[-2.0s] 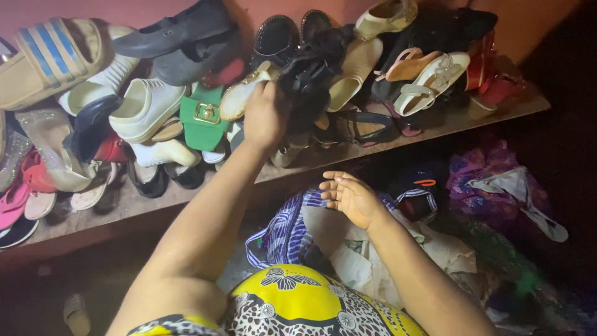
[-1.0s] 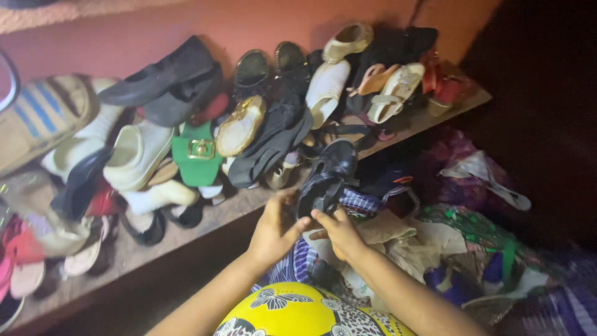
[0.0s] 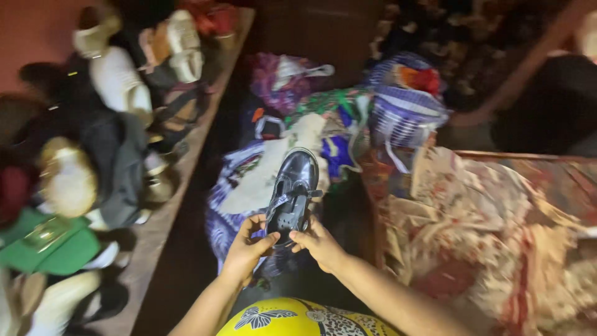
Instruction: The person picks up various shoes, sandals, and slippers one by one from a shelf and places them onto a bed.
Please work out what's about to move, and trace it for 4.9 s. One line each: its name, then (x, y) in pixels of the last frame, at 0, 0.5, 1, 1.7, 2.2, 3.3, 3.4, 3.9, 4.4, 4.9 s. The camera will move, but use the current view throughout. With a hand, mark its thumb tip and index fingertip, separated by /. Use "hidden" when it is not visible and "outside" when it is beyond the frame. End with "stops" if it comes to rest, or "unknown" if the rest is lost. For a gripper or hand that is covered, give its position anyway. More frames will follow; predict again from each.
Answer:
shiny black strap shoe: (292, 198) (413, 255) (438, 308) (426, 283) (435, 233) (434, 266) (434, 266) (434, 266) (434, 266) hidden
left hand: (275, 236)/(268, 218) (386, 272)/(378, 267) (413, 305)/(403, 302) (413, 296)/(415, 289) (419, 262)/(427, 249) (403, 305)/(407, 292) (393, 307)/(392, 294) (349, 285)/(345, 273) (256, 245)/(256, 235) (123, 198)/(86, 179)
right hand: (292, 234)/(293, 212) (400, 281)/(410, 263) (427, 320)/(411, 321) (421, 299)/(408, 299) (418, 266)/(413, 264) (428, 315)/(412, 306) (416, 316)/(398, 308) (364, 285)/(351, 279) (289, 241)/(276, 239) (234, 214)/(222, 220)

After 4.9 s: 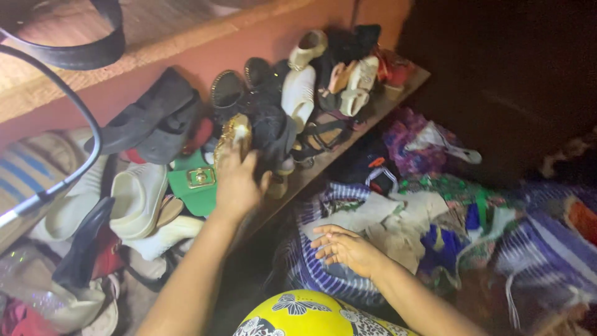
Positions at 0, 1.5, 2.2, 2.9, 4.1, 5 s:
gold flat shoe: (234, 138) (266, 194) (313, 212) (300, 210) (388, 297) outside
left hand: (269, 174)/(257, 147) (251, 195)/(269, 186) (299, 227)/(301, 222) (264, 205)/(266, 194) outside/(391, 303) outside
right hand: (331, 236)/(316, 233) (325, 192)/(313, 177) (334, 201)/(320, 198) (328, 225)/(316, 218) outside outside

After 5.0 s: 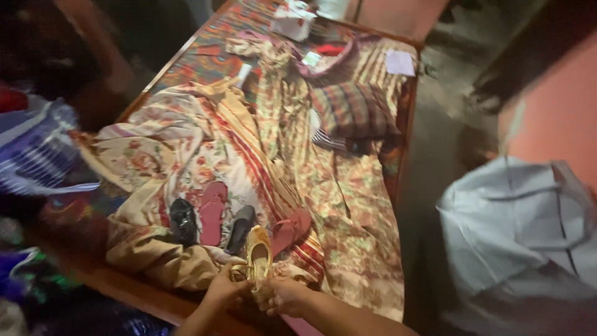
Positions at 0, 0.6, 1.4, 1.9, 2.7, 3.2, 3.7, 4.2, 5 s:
gold flat shoe: (258, 256) (308, 268) hidden hidden hidden hidden hidden hidden hidden
left hand: (252, 282)/(245, 266) (297, 286)/(281, 252) (217, 268)/(221, 255) outside outside unknown
right hand: (263, 281)/(257, 288) (305, 287)/(298, 294) (234, 266)/(220, 274) (128, 307)/(119, 321) outside outside unknown

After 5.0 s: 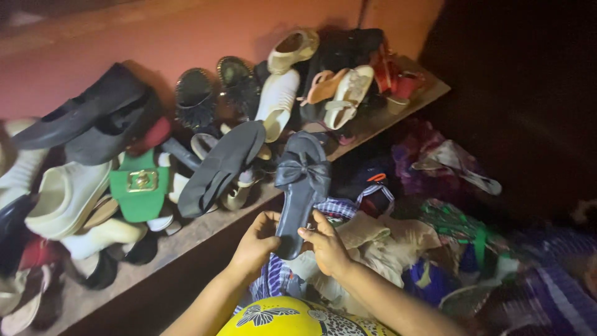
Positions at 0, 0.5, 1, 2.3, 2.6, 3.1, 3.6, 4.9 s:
black slide sandal with bow: (299, 191) (327, 223) (348, 308) outside outside outside outside outside
left hand: (279, 243)/(284, 221) (291, 274)/(302, 255) outside/(313, 332) outside outside outside outside outside
right hand: (301, 230)/(298, 210) (317, 272)/(320, 245) outside outside outside outside outside outside

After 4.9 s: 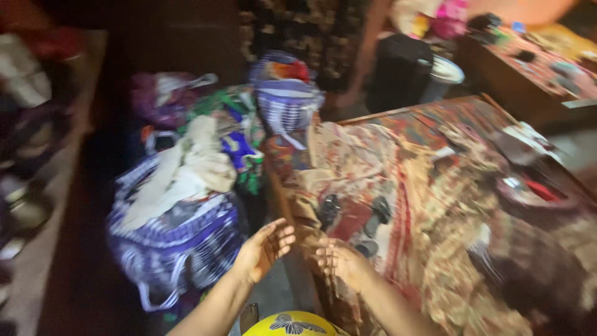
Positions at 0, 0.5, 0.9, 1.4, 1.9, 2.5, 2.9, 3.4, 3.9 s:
dark grey flat slipper: outside outside outside outside outside (38, 179) (73, 163) (111, 154) (145, 175)
left hand: (272, 225)/(284, 221) (150, 235)/(161, 227) (30, 247)/(50, 239) outside outside (79, 194)/(68, 199) (94, 169)/(62, 171) (97, 161)/(94, 155) (118, 190)/(122, 182)
right hand: (333, 248)/(323, 243) (249, 224)/(237, 223) (158, 216)/(147, 218) (77, 221)/(68, 226) (54, 199)/(45, 208) (58, 165)/(42, 169) (89, 152)/(74, 154) (115, 146)/(103, 140) (136, 168)/(130, 160)

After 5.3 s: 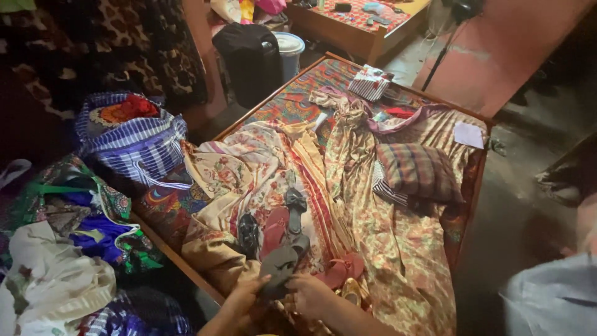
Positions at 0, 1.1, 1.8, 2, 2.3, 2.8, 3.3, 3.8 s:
dark grey flat slipper: (283, 264) (260, 212) (267, 203) (267, 203) (267, 203) (267, 203) (267, 203) hidden
left hand: (268, 276)/(277, 276) (246, 206)/(253, 213) (266, 234)/(275, 233) (260, 238)/(274, 238) (236, 262)/(251, 257) outside/(162, 330) outside outside
right hand: (288, 284)/(280, 278) (269, 218)/(263, 219) (291, 240)/(285, 246) (298, 249)/(290, 253) (304, 254)/(297, 256) (241, 287)/(234, 292) outside outside

